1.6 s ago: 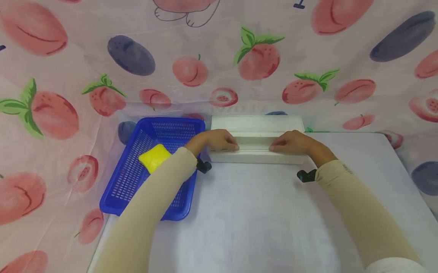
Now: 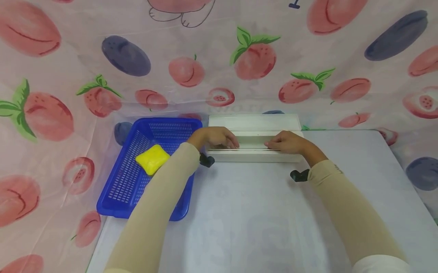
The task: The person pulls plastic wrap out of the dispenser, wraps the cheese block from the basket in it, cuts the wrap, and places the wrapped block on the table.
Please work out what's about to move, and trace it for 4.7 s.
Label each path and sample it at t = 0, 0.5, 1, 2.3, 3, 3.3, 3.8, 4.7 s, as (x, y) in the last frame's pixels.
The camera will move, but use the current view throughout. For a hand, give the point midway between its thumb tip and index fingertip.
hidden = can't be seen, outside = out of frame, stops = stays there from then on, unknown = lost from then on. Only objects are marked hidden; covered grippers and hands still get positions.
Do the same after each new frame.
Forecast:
clear plastic wrap sheet: hidden hidden hidden (258, 135) (252, 139) (252, 140) (253, 134) (258, 125)
left hand: (235, 147) (235, 144) (238, 145) (249, 141) (233, 141) (226, 139) (226, 129) (226, 115)
right hand: (271, 149) (271, 145) (269, 142) (270, 128) (273, 141) (281, 138) (283, 138) (294, 121)

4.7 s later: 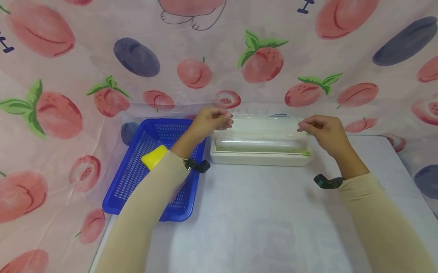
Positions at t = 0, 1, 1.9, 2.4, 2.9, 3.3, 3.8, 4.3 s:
clear plastic wrap sheet: (264, 127) (266, 106) (269, 102) (270, 117) (268, 186) (264, 207) (263, 203) (261, 203)
left hand: (232, 117) (231, 85) (231, 78) (230, 102) (229, 207) (232, 244) (230, 246) (228, 244)
right hand: (300, 124) (317, 88) (326, 77) (326, 100) (328, 196) (308, 238) (302, 244) (299, 243)

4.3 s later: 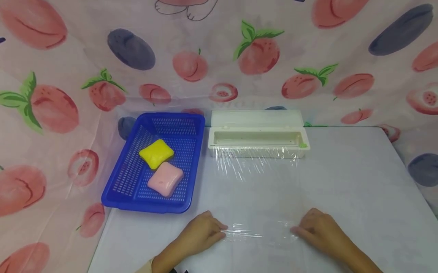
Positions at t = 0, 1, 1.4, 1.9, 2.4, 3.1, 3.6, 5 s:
pink cheese block: (166, 179) (166, 179) (166, 179) (166, 179) (166, 180) (168, 159) (230, 170) (262, 196)
left hand: (226, 235) (221, 235) (218, 232) (162, 172) (161, 178) (159, 161) (223, 170) (252, 198)
right hand: (295, 233) (305, 234) (307, 234) (307, 234) (307, 234) (307, 234) (307, 234) (311, 236)

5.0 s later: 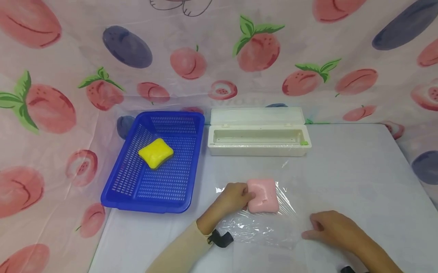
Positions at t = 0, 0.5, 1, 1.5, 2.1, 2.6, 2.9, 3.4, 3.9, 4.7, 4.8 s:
left hand: (252, 197) (250, 196) (290, 141) (307, 142) (305, 142) (259, 169) (223, 194) (229, 207) (226, 212) (229, 220) (227, 215)
right hand: (312, 235) (315, 223) (308, 143) (302, 143) (303, 142) (310, 184) (309, 213) (305, 221) (304, 213) (298, 218) (298, 213)

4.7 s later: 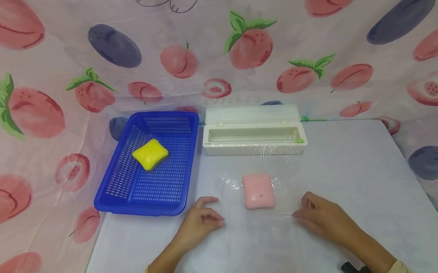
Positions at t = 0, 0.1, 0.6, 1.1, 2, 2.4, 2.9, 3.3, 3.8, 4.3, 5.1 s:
pink cheese block: (259, 190) (259, 190) (259, 190) (259, 190) (255, 189) (255, 182) (256, 161) (256, 163) (258, 162) (258, 157) (258, 157)
clear plastic wrap sheet: (259, 190) (259, 188) (253, 185) (253, 182) (254, 181) (254, 176) (256, 160) (256, 161) (258, 160) stops
left hand: (225, 220) (223, 215) (220, 199) (216, 192) (245, 199) (249, 186) (249, 154) (247, 152) (253, 157) (295, 140) (291, 140)
right hand: (295, 217) (294, 212) (281, 219) (285, 193) (262, 203) (265, 183) (264, 155) (265, 154) (270, 152) (295, 138) (295, 140)

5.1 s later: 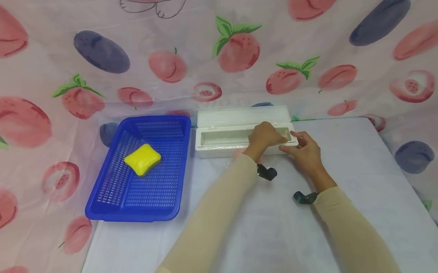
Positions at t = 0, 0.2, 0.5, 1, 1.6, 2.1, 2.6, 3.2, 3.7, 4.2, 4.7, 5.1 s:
pink cheese block: (245, 157) (245, 157) (245, 157) (245, 157) (245, 157) (245, 157) (245, 157) (249, 159) (252, 181) (253, 183) (251, 182) (254, 178)
clear plastic wrap sheet: (245, 159) (245, 159) (245, 159) (245, 159) (245, 159) (245, 159) (245, 159) (249, 160) (251, 182) (252, 184) (251, 187) (253, 183)
green slide cutter: (287, 140) (284, 141) (276, 141) (256, 142) (233, 143) (217, 144) (200, 147) (203, 145) stops
left hand: (282, 140) (280, 140) (271, 141) unknown
right hand: (286, 140) (286, 140) (287, 140) (286, 140) (287, 140) (286, 139) (288, 139) (287, 149) (264, 164) (262, 162) (267, 184) (264, 192)

